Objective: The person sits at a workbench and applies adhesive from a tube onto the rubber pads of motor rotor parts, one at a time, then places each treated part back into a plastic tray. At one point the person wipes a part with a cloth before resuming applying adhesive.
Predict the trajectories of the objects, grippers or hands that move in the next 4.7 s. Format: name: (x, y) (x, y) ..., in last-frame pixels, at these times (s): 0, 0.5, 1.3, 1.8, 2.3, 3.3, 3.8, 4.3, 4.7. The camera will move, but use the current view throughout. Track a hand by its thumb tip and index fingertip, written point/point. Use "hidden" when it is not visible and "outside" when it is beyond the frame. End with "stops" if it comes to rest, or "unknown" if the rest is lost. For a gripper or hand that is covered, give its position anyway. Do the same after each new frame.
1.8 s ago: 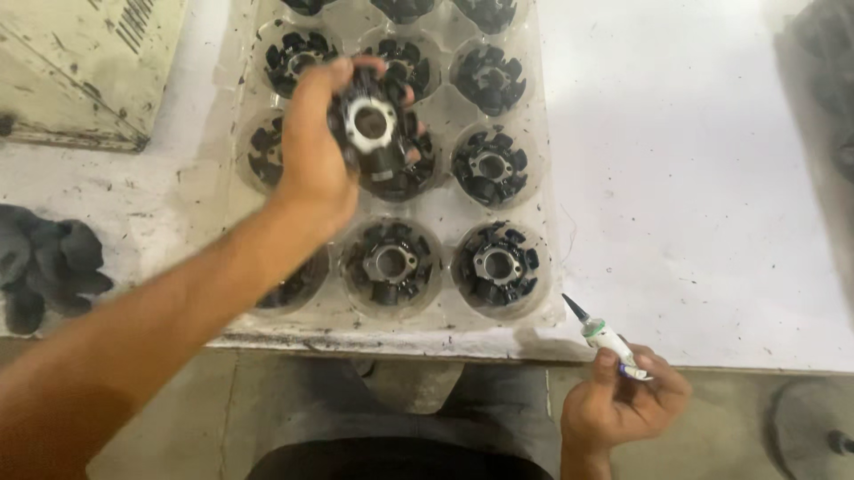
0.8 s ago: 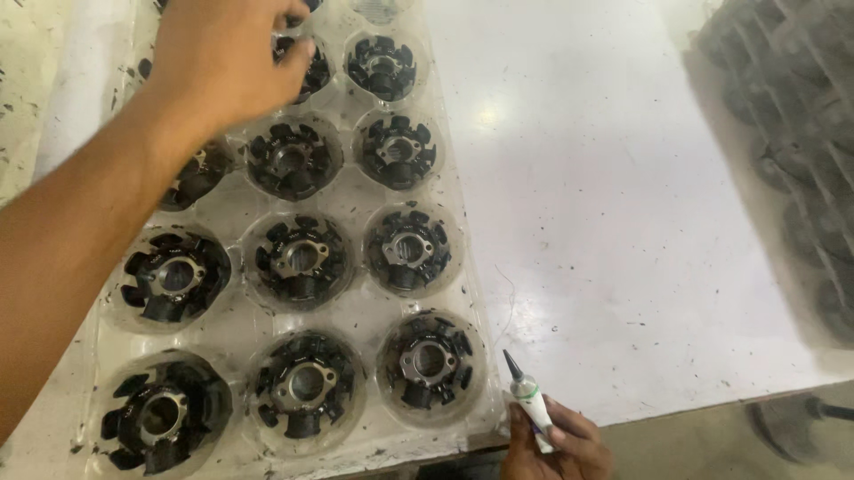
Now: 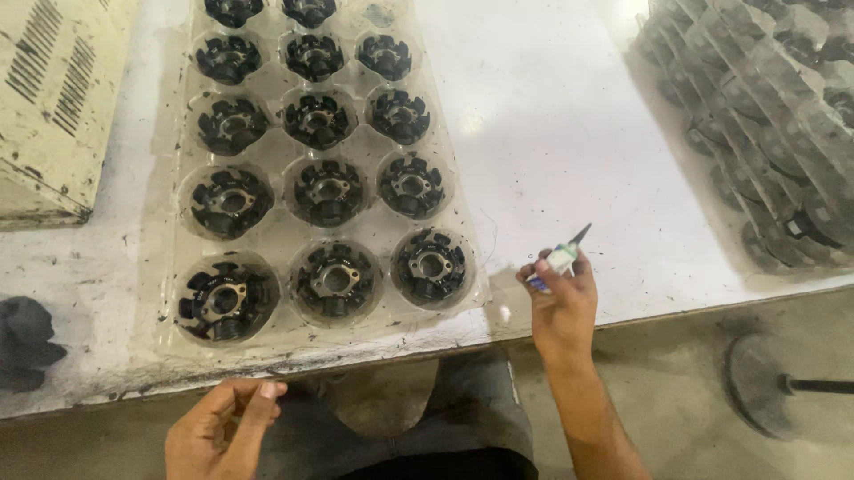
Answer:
white adhesive tube with black nozzle: (558, 261) (467, 120) (504, 83) (594, 149) (664, 197) (536, 130) (520, 118) (507, 108) (498, 100)
clear plastic tray of rotor parts: (318, 127) (319, 123) (351, 116) (447, 129) (530, 169) (539, 141) (547, 145) (560, 154) (583, 168)
clear plastic tray of rotor parts: hidden hidden (328, 330) (328, 330) (328, 330) (392, 139) (389, 155) (377, 168) (324, 182)
black rotor part with metal hub: (308, 8) (308, 8) hidden hidden (524, 58) hidden hidden hidden hidden
black rotor part with metal hub: hidden hidden hidden (251, 283) (251, 283) (304, 290) (341, 337) (316, 359) (244, 385)
black rotor part with metal hub: hidden hidden hidden (273, 191) (273, 191) (308, 197) (322, 237) (304, 252) (240, 271)
black rotor part with metal hub: hidden hidden hidden hidden (359, 214) (391, 207) (414, 234) (397, 249) (337, 270)
black rotor part with metal hub: hidden hidden hidden (338, 282) (338, 282) (395, 279) (421, 304) (398, 321) (338, 348)
black rotor part with metal hub: hidden hidden (420, 299) (420, 299) (420, 299) (465, 293) (481, 291) (473, 302) (429, 329)
black rotor part with metal hub: hidden hidden hidden hidden hidden hidden (466, 213) (462, 221) (414, 243)
left hand: (277, 386)/(282, 379) (256, 331)/(288, 329) (286, 292)/(304, 290) (422, 316)/(432, 318) (515, 349)/(523, 355) (271, 168)/(258, 173) (292, 215)/(275, 222) (265, 235)/(250, 238) (201, 248)/(187, 255)
right hand: (544, 264)/(561, 244) (442, 116)/(452, 135) (476, 92)/(480, 102) (571, 144)/(574, 153) (636, 190)/(642, 193) (510, 134)/(528, 134) (451, 86)/(459, 66) (502, 74)/(507, 70) (489, 121)/(503, 112)

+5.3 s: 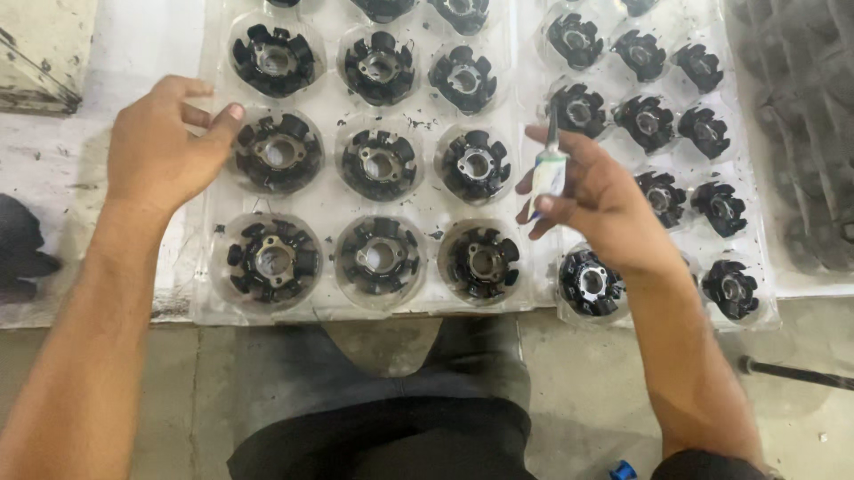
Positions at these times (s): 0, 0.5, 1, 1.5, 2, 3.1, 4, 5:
white adhesive tube with black nozzle: (548, 176) (474, 293) (481, 327) (474, 407) (484, 424) (493, 427) (491, 413) (511, 376)
clear plastic tray of rotor parts: (379, 83) (378, 118) stops
black rotor part with metal hub: (272, 261) (276, 250) (262, 345) (302, 376) (366, 395) (358, 377) (382, 355) (273, 271)
left hand: (232, 115)/(202, 98) (284, 278)/(274, 256) (228, 384)/(249, 343) (257, 428)/(295, 305) (366, 446)/(372, 364) (292, 391)/(338, 326) (318, 339)/(369, 306) (272, 214)/(270, 187)
right hand: (541, 204)/(532, 145) (486, 305)/(488, 282) (485, 345)/(504, 313) (471, 417)/(511, 405) (474, 426)/(520, 440) (490, 428)/(525, 444) (483, 408)/(526, 421) (508, 387)/(548, 374)

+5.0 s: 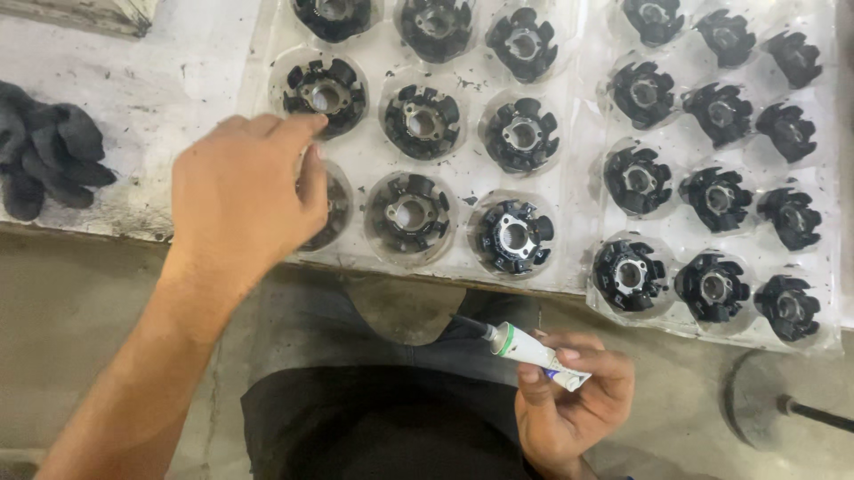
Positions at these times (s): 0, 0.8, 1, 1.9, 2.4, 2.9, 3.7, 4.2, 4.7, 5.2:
white adhesive tube with black nozzle: (530, 352) (523, 370) (539, 401) (501, 407) (502, 407) (530, 397) (504, 392) (521, 393) (519, 380) (557, 366)
black rotor part with metal hub: (324, 96) (405, 341) (398, 290) (396, 331) (395, 325) (395, 314) (403, 310) (307, 77) (319, 100) (319, 100)
black rotor part with metal hub: (422, 121) (422, 121) (422, 121) (422, 121) (422, 121) (422, 121) (422, 121) (422, 121) (425, 121) (405, 306)
left hand: (311, 153)/(313, 127) (357, 358)/(375, 302) (353, 354)/(365, 233) (392, 347)/(429, 298) (388, 329)/(426, 289) (345, 294)/(397, 252) (351, 280)/(410, 259) (273, 25)/(281, 28) (429, 146)/(407, 130) (342, 344)/(374, 253)
right hand: (525, 363)/(569, 356) (522, 389)/(563, 366) (533, 414)/(579, 404) (486, 411)/(530, 427) (489, 413)/(529, 427) (513, 397)/(572, 419) (491, 385)/(539, 407) (513, 399)/(561, 402) (513, 388)/(554, 388) (549, 376)/(587, 370)

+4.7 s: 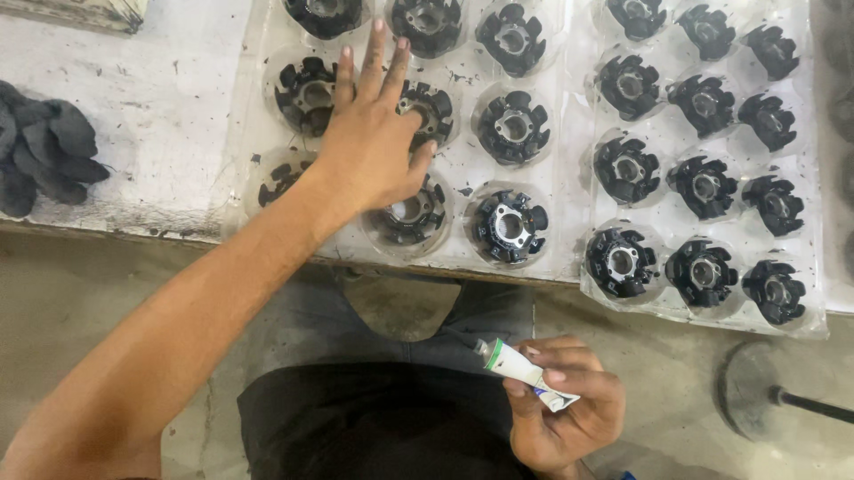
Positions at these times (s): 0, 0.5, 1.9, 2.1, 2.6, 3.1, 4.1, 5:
white adhesive tube with black nozzle: (520, 368) (556, 354) (507, 398) (510, 400) (533, 396) (527, 388) (547, 379) (597, 351)
black rotor part with metal hub: (420, 116) (410, 283) (417, 312) (419, 312) (407, 305) (422, 306) (418, 114) (420, 110)
black rotor part with metal hub: (407, 213) (407, 213) (407, 213) (407, 213) (407, 213) (407, 213) (407, 213) (432, 322)
left hand: (424, 142)/(403, 126) (348, 329)/(376, 242) (399, 326)/(433, 299) (398, 323)/(432, 296) (351, 295)/(400, 253) (367, 287)/(419, 260) (418, 61)/(421, 59) (451, 370)/(427, 326)
right hand: (515, 376)/(555, 374) (549, 365)/(586, 357) (499, 402)/(537, 416) (501, 405)/(540, 419) (517, 396)/(577, 413) (510, 386)/(567, 405) (532, 383)/(593, 395) (601, 360)/(632, 345)

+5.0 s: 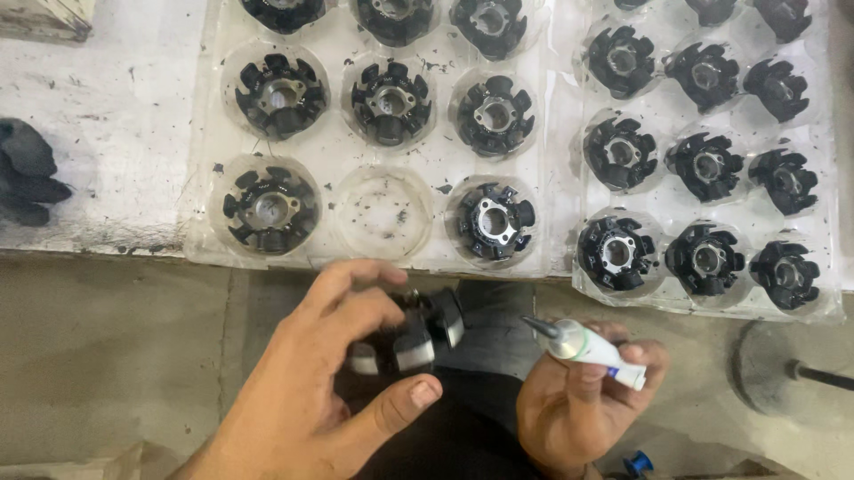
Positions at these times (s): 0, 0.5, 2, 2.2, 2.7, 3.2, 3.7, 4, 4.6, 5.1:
white adhesive tube with black nozzle: (590, 349) (488, 339) (508, 402) (512, 393) (521, 385) (514, 380) (542, 381) (558, 379) (631, 343) (566, 336)
black rotor part with metal hub: (404, 333) (384, 282) (392, 323) (389, 326) (409, 307) (409, 305) (355, 204) (398, 215) (383, 204) (383, 204)
black rotor part with metal hub: (494, 220) (494, 220) (494, 220) (494, 220) (494, 220) (494, 220) (494, 220) (494, 220) (491, 245) (389, 268)
left hand: (430, 381)/(404, 334) (354, 337)/(355, 226) (378, 353)/(413, 295) (330, 332)/(395, 277) (332, 278)/(403, 248) (344, 273)/(408, 255) (328, 169)/(352, 157) (384, 199)/(400, 164) (525, 277)/(493, 240) (353, 308)/(382, 202)
right hand: (594, 359)/(628, 342) (505, 353)/(518, 318) (495, 408)/(547, 425) (497, 391)/(554, 410) (505, 383)/(565, 408) (499, 376)/(552, 394) (521, 375)/(581, 393) (547, 381)/(607, 393) (639, 356)/(656, 342) (569, 353)/(600, 331)

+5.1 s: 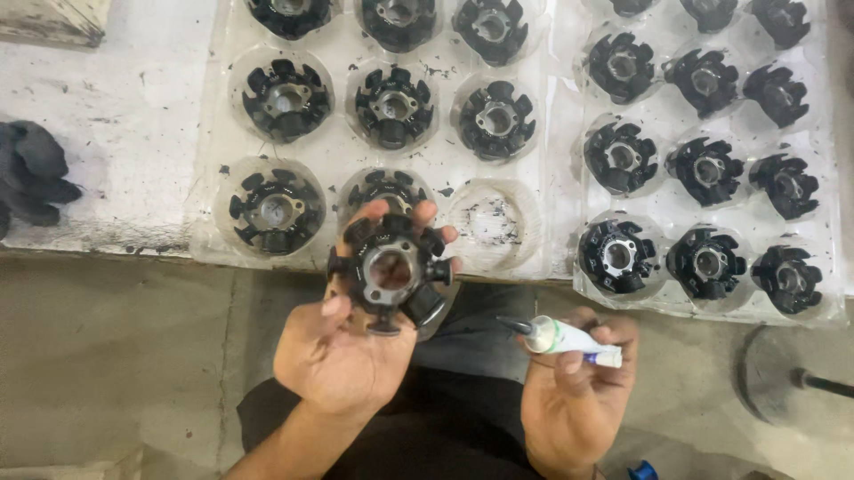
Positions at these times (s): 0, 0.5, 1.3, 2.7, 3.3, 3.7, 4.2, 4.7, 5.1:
white adhesive tube with black nozzle: (567, 340) (528, 394) (521, 399) (534, 381) (644, 379) (638, 367) (647, 334) (522, 355) (512, 394)
black rotor part with metal hub: (391, 269) (408, 332) (426, 316) (432, 304) (489, 214) stops
black rotor part with metal hub: (496, 120) (496, 120) (496, 120) (496, 120) (496, 120) (500, 114) (550, 252) (436, 289) (415, 329)
left hand: (355, 308)/(384, 205) (405, 363)/(437, 291) (414, 338)/(447, 290) (373, 276)/(432, 254) (478, 187)/(490, 179) (505, 180)/(495, 139) (533, 299)/(515, 256) (398, 328)/(434, 225) (412, 356)/(440, 303)
right hand: (571, 357)/(602, 335) (525, 396)/(575, 406) (507, 405)/(558, 421) (517, 373)/(572, 397) (636, 384)/(683, 405) (629, 374)/(671, 387) (652, 350)/(678, 336) (528, 369)/(560, 352) (499, 397)/(550, 404)

